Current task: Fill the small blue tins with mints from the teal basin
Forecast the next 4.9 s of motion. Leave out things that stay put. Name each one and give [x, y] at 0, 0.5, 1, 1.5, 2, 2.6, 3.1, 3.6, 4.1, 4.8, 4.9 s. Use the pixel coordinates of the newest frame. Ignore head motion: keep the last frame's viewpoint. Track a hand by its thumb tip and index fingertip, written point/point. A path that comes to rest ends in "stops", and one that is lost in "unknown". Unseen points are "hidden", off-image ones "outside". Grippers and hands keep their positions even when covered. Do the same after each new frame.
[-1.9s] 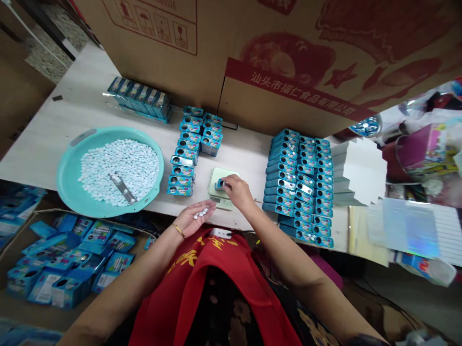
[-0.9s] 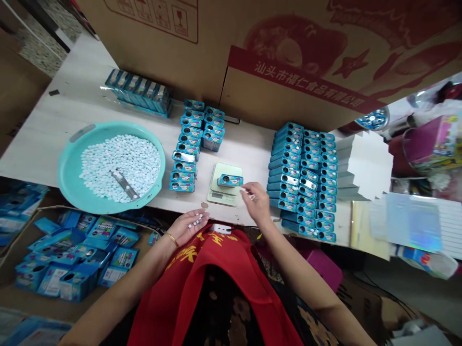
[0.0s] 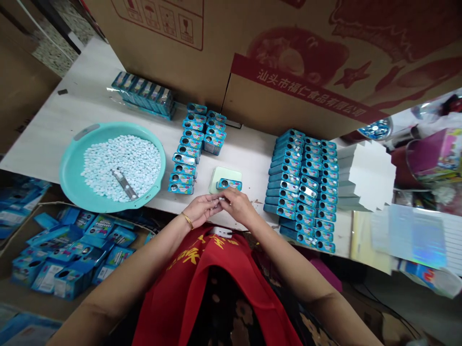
small blue tin: [230, 185] [230, 185] [230, 185] [230, 185] [225, 176] [211, 150] stops
small blue tin: [279, 210] [279, 210] [279, 210] [279, 210] [279, 210] [282, 208] [249, 198] [229, 183] stops
handful of white mints: [191, 220] [190, 217] [185, 227] [190, 225] [181, 225] [188, 220] [194, 219] [196, 224] [198, 231] [200, 226] [199, 226]
left hand: [218, 203]/[222, 195] [196, 212]/[200, 204] [191, 220]/[195, 214] [196, 218]/[200, 211] [187, 218]/[190, 211] [194, 215]/[197, 208] [201, 213]/[205, 208] [199, 210]/[205, 211] [205, 218]/[208, 220] [206, 215]/[213, 215] [206, 214]/[212, 215]
right hand: [222, 200]/[218, 198] [248, 186]/[244, 183] [239, 189]/[234, 186] [230, 185]/[225, 181] [229, 181]/[228, 171] [277, 210]/[276, 204] [254, 205]/[251, 203] [206, 221]/[202, 212] [205, 231]/[201, 226] [225, 189]/[220, 185] [226, 182]/[220, 179]

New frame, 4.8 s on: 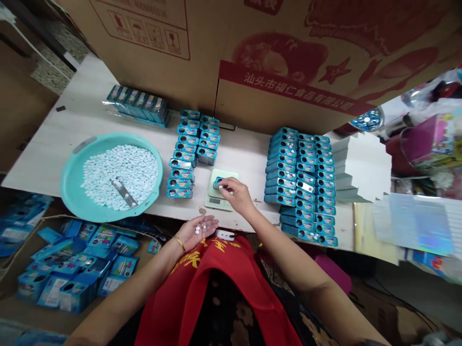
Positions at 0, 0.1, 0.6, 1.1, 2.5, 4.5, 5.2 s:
small blue tin: [221, 184] [221, 184] [221, 184] [221, 184] [205, 162] stops
handful of white mints: hidden hidden hidden hidden hidden [118, 183] [218, 219]
left hand: [205, 217]/[212, 217] [205, 217]/[212, 217] [200, 211]/[212, 213] [201, 214]/[210, 216] [205, 204]/[205, 199] [115, 175]/[118, 177] [219, 208]/[225, 205]
right hand: [221, 190]/[216, 187] [222, 183]/[216, 181] [201, 232]/[196, 231] [200, 233]/[195, 232] [215, 171]/[212, 164] [264, 216]/[258, 213] [225, 221]/[217, 217]

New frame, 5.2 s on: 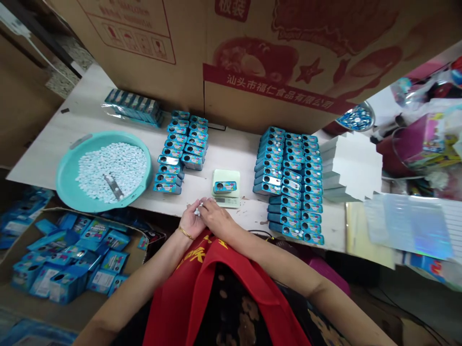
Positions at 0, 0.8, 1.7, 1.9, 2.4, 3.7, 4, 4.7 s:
handful of white mints: [198, 211] [194, 209] [190, 223] [191, 221] [196, 226] [192, 223] [190, 225] [197, 225]
left hand: [200, 201]/[206, 198] [193, 202]/[196, 199] [191, 215]/[194, 212] [193, 214]/[196, 211] [201, 215]/[204, 214] [196, 215]/[201, 211] [194, 217]/[199, 212] [201, 213]/[207, 213]
right hand: [204, 213]/[197, 209] [223, 183]/[219, 183] [225, 187]/[219, 186] [221, 190]/[216, 188] [207, 224]/[201, 221] [251, 185]/[247, 183] [232, 184]/[227, 180] [207, 226]/[199, 219]

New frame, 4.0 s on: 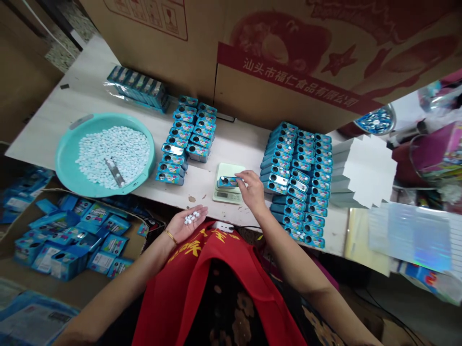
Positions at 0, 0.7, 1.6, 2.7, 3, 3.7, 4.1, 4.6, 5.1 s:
small blue tin: [229, 182] [229, 182] [229, 182] [227, 181] [196, 160] stops
small blue tin: [274, 186] [274, 186] [274, 186] [274, 186] [274, 186] [270, 186] [232, 182] stops
handful of white mints: [191, 218] [199, 219] [200, 220] [194, 220] [179, 220] [194, 211] [201, 214] [188, 215] [184, 218]
left hand: [196, 210]/[201, 205] [203, 207]/[210, 208] [206, 209]/[215, 208] [203, 215]/[209, 207] [188, 212]/[193, 204] [199, 205]/[203, 201] [205, 209]/[210, 204] [193, 208]/[197, 204] [188, 210]/[192, 205]
right hand: [239, 180]/[234, 175] [209, 221]/[202, 214] [231, 185]/[226, 182] [233, 188]/[230, 176] [202, 168]/[200, 159] [270, 190]/[271, 190] [235, 187]/[233, 189] [256, 190]/[253, 183] [247, 188]/[245, 181]

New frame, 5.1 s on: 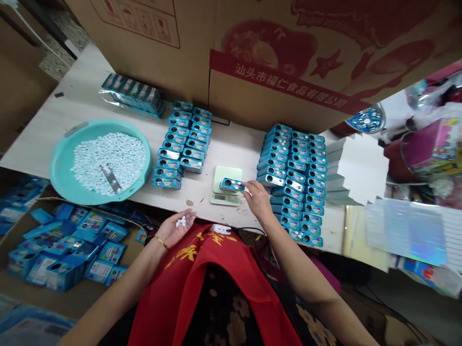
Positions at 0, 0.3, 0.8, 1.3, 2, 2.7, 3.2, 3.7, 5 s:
handful of white mints: [181, 222] [182, 221] [184, 220] [188, 220] [195, 227] [196, 226] [197, 224] hidden [186, 221]
left hand: [186, 214]/[190, 209] [186, 214]/[191, 208] [189, 213]/[193, 207] [192, 212]/[198, 207] [200, 213]/[205, 215] [203, 214]/[211, 215] [201, 210]/[211, 211] [201, 207]/[214, 209] [186, 213]/[189, 209]
right hand: [244, 190]/[241, 184] [239, 189]/[235, 182] [240, 189]/[236, 182] [225, 191]/[218, 187] [200, 230]/[196, 228] [228, 199]/[224, 197] [219, 206]/[212, 202] unknown

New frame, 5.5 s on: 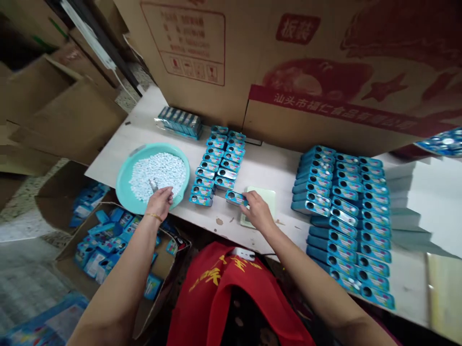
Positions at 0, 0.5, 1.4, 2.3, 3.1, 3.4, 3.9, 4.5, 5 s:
small blue tin: [236, 199] [223, 191] stops
small blue tin: [310, 208] [310, 208] [258, 209] [268, 209] [268, 209] [260, 210] [260, 207] [263, 218] [274, 203]
handful of white mints: hidden hidden [175, 203] [224, 251] hidden hidden hidden hidden hidden
handful of white mints: hidden hidden hidden hidden hidden hidden hidden [244, 210] [232, 219]
right hand: [244, 205]/[243, 196] [291, 210]/[287, 202] [267, 214]/[264, 213] [233, 256]/[229, 252] [273, 217]/[277, 203] [267, 216]/[265, 204] [255, 224]/[241, 216] [274, 222]/[265, 208] [277, 210]/[280, 201]

